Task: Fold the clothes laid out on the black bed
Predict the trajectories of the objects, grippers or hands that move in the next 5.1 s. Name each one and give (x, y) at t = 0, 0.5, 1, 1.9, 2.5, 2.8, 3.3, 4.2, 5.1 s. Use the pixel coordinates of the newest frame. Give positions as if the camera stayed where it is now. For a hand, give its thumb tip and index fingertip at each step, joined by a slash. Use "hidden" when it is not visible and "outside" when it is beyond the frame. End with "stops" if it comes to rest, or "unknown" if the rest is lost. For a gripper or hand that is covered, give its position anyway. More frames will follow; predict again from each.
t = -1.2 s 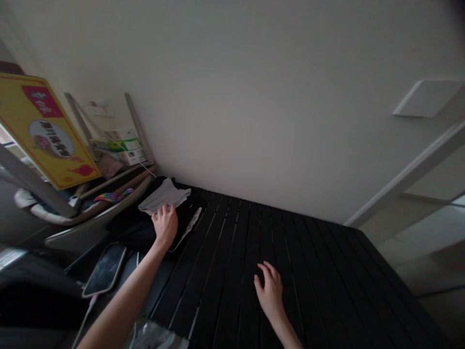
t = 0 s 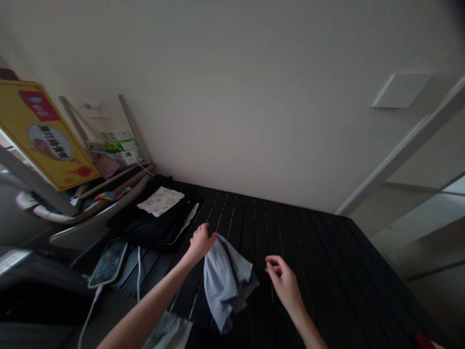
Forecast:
gray buttoned T-shirt: (227, 277) (233, 270) (280, 290) (284, 320) (256, 280) (251, 275) (259, 277) (260, 281) (277, 287)
left hand: (217, 235)/(215, 230) (248, 271)/(253, 256) (243, 263)/(244, 247) (251, 267)/(246, 281) (232, 215)/(238, 205) (241, 249)/(239, 238) (242, 258)/(236, 242) (227, 238)/(222, 226) (270, 250)/(268, 232)
right hand: (267, 265)/(265, 261) (255, 273)/(253, 268) (295, 262)/(293, 258) (323, 260)/(319, 264) (295, 223)/(294, 208) (269, 259)/(269, 247) (294, 255)/(295, 246) (290, 272)/(294, 257) (293, 270)/(302, 257)

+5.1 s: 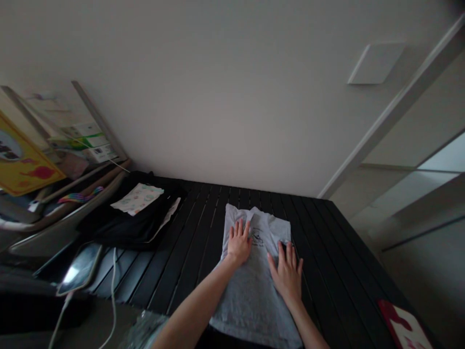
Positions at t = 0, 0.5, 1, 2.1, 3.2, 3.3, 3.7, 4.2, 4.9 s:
gray buttoned T-shirt: (256, 274) (254, 275) (259, 270) (249, 271) (243, 278) (244, 282) (245, 260) (242, 256) (240, 263)
left hand: (250, 239)/(248, 222) (218, 285)/(219, 278) (242, 304)/(240, 295) (242, 293)/(239, 264) outside/(234, 341) outside (226, 246)/(227, 240) (239, 261)/(238, 243) (221, 273)/(223, 258)
right hand: (271, 256)/(280, 243) (271, 257)/(282, 245) (269, 256)/(279, 243) (250, 255)/(250, 237) outside/(253, 329) outside/(256, 348) (259, 254)/(261, 246) (249, 260)/(256, 245) (259, 267)/(257, 266)

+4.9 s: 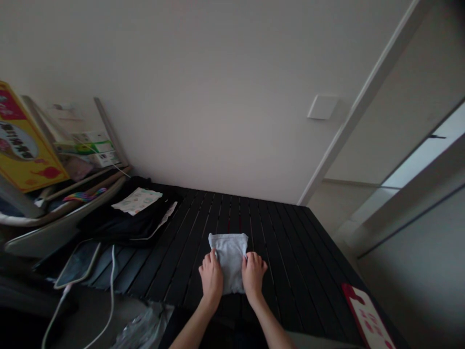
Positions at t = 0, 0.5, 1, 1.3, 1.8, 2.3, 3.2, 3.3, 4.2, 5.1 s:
gray buttoned T-shirt: (230, 261) (283, 252) (319, 248) stops
white patterned baby T-shirt: (137, 201) (137, 201) (137, 201) (137, 201) (137, 201) (189, 214) (220, 248) (221, 249) (243, 268) (235, 257)
left hand: (214, 262)/(216, 250) (277, 249)/(273, 228) (265, 262)/(263, 241) (207, 237)/(207, 228) (145, 218)/(142, 217) (191, 206)/(191, 201) (215, 228)/(217, 228) (218, 228)/(220, 228) (204, 243)/(205, 242) (221, 230)/(223, 221)
right hand: (246, 257)/(244, 258) (305, 247)/(301, 246) (279, 256)/(283, 242) (266, 263)/(270, 249) (265, 264)/(270, 249) (265, 264)/(270, 249) (266, 262)/(271, 249) (266, 261)/(273, 249) (268, 252)/(264, 249) (245, 238)/(245, 228)

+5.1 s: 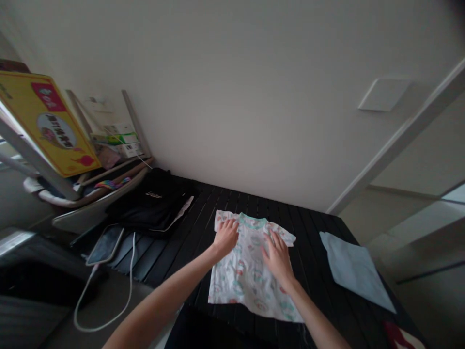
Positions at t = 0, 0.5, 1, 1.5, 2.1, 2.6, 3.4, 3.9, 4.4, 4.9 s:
white patterned baby T-shirt: (251, 264) (251, 260) (253, 267) (261, 271) (264, 272) (263, 273) (251, 268) (247, 270) (245, 287) (243, 272)
left hand: (237, 233)/(240, 223) (235, 245)/(232, 230) (224, 241)/(221, 228) (243, 237)/(241, 226) (251, 253)/(248, 237) (252, 254)/(249, 236) (251, 252)/(242, 233) (238, 265)/(243, 251) (219, 329)/(235, 326) (232, 256)/(228, 237)
right hand: (264, 245)/(264, 234) (262, 262)/(274, 249) (214, 317)/(213, 281) (211, 334)/(220, 288) (280, 270)/(291, 257) (277, 243)/(284, 235) (268, 275)/(268, 269) (260, 328)/(253, 307) outside/(263, 348) (262, 270)/(267, 252)

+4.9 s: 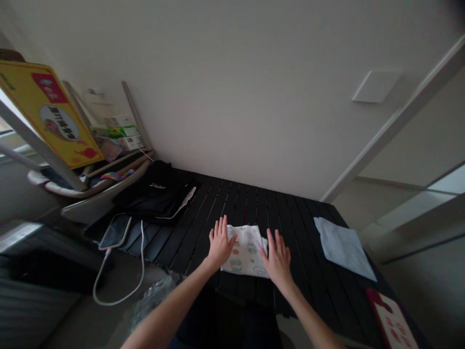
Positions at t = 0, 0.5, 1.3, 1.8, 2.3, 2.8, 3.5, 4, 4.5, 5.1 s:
white patterned baby T-shirt: (245, 251) (243, 253) (247, 256) (249, 255) (271, 248) (337, 240) (343, 245) stops
black T-shirt with white lettering: (158, 186) (158, 186) (158, 186) (158, 186) (158, 186) (158, 186) (158, 186) (158, 186) (173, 186) (243, 228)
left hand: (234, 238)/(230, 222) (228, 243)/(223, 231) (232, 234)/(232, 225) (230, 241)/(226, 228) unknown
right hand: (262, 249)/(266, 234) (260, 250)/(264, 248) (265, 250)/(270, 250) (270, 249)/(275, 250) (294, 244)/(293, 244) (352, 235)/(366, 230) (260, 243)/(268, 231) (259, 244)/(268, 232) (259, 244)/(268, 232) (261, 245)/(267, 237)

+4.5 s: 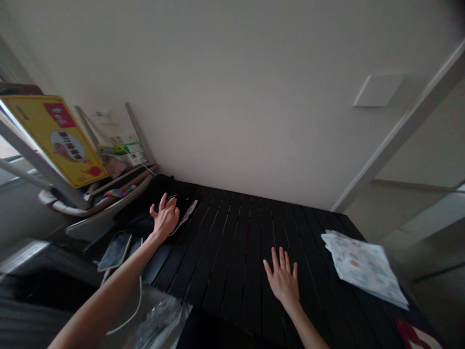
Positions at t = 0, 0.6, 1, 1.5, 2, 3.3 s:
black T-shirt with white lettering: (173, 202) (246, 246) (245, 253) (244, 269) (249, 283) (245, 258)
left hand: (177, 208)/(180, 200) (217, 214)/(219, 209) (229, 264)/(229, 235) (221, 264)/(228, 257) (209, 250)/(216, 244) (228, 250)/(229, 234)
right hand: (265, 264)/(275, 249) (267, 265)/(274, 255) (270, 262)/(280, 247) (282, 267)/(278, 264) (312, 271)/(310, 269) (261, 257)/(264, 241)

